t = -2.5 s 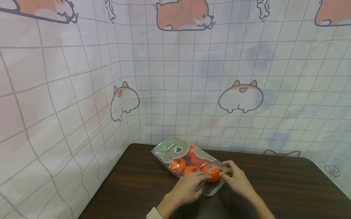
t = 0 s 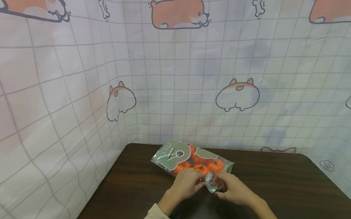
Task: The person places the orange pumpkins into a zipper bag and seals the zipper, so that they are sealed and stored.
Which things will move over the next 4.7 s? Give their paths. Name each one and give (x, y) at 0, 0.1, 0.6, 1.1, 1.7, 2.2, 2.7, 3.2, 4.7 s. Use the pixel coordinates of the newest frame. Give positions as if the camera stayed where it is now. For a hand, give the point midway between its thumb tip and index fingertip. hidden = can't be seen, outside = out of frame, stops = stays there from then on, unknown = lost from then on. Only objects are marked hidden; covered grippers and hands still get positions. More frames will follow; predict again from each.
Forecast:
left hand: (203, 181) (203, 181) (201, 180) (201, 182) (201, 182) (202, 182) (201, 181) (201, 181) (197, 176)

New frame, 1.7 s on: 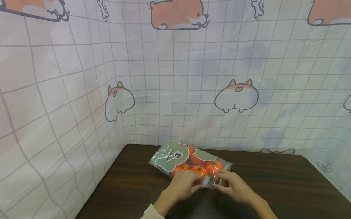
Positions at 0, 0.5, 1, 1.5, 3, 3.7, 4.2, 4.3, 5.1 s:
small orange pumpkin: (214, 168) (214, 168) (215, 168) (216, 169) (217, 172) (217, 173) stops
left hand: (200, 183) (200, 183) (200, 182) (199, 182) (196, 177) (195, 175) (193, 174) (193, 173) (191, 171)

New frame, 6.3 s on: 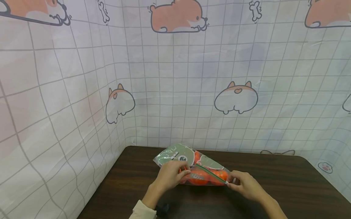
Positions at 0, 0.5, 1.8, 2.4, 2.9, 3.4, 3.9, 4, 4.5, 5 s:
left hand: (189, 170) (188, 169) (185, 167) stops
right hand: (225, 181) (226, 181) (228, 181) (229, 180) (231, 180) (231, 180) (234, 180) stops

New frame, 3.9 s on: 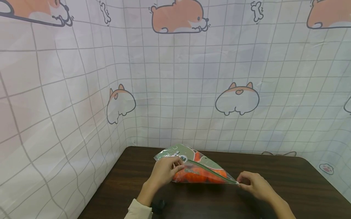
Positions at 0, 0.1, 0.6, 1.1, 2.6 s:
left hand: (183, 165) (183, 165) (183, 165) (184, 167) (196, 189)

